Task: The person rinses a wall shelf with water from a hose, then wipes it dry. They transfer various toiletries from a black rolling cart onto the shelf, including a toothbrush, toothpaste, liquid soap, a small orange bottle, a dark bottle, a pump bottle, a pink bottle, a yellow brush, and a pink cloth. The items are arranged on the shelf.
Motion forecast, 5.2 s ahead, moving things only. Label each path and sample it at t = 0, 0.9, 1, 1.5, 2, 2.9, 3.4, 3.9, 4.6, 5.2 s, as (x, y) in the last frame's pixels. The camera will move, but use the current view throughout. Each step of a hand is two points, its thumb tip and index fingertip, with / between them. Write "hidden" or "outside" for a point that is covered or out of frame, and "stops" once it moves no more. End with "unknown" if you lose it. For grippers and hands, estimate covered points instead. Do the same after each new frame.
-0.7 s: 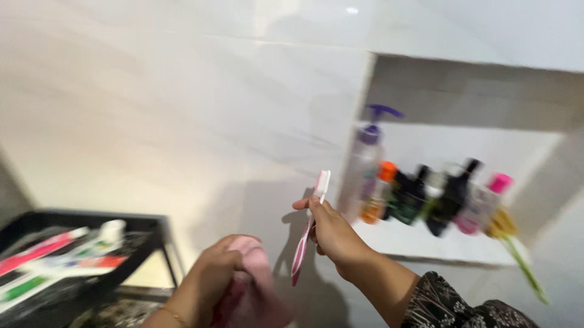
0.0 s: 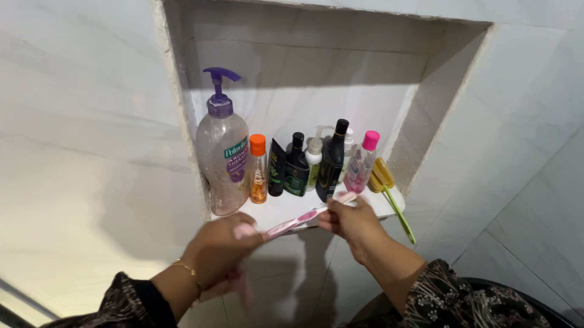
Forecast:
pink and white toothbrush: (308, 216) (309, 212) (308, 212) (335, 212) stops
pink cloth: (235, 269) (207, 297) (207, 296) (139, 322) outside outside outside (295, 288) (362, 284) (334, 295)
white and orange toothpaste tube: outside outside outside outside outside outside (169, 259) (326, 230) (417, 225) (398, 227)
left hand: (265, 233)/(253, 235) (220, 246)/(218, 258) (219, 244)/(219, 257) (142, 265)/(148, 273) outside outside (127, 265)/(138, 294) (297, 225)/(300, 238) (363, 230)/(360, 246) (335, 240)/(333, 254)
right hand: (331, 201)/(335, 197) (323, 212)/(352, 208) (323, 212)/(351, 209) (185, 215)/(196, 210) outside outside (183, 259)/(185, 257) (317, 230)/(310, 228) (398, 221)/(401, 228) (390, 226)/(386, 230)

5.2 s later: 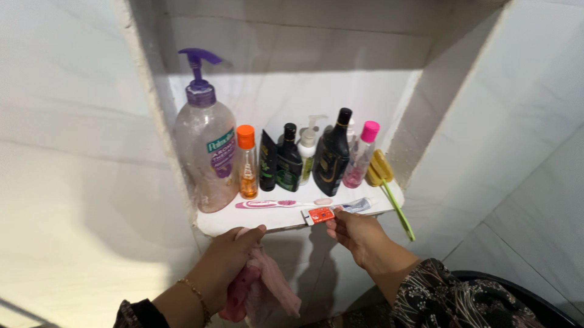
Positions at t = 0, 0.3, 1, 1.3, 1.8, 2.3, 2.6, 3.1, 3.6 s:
pink cloth: (258, 285) (238, 293) (170, 309) (92, 302) outside outside outside outside outside
white and orange toothpaste tube: (336, 210) (309, 216) (240, 213) (192, 216) stops
left hand: (262, 228)/(262, 243) (240, 235)/(239, 253) (169, 244)/(169, 265) (103, 249)/(95, 259) outside outside outside outside outside
right hand: (338, 210)/(335, 215) (314, 217)/(312, 221) (244, 204)/(250, 232) (115, 234)/(127, 225) outside outside outside outside outside

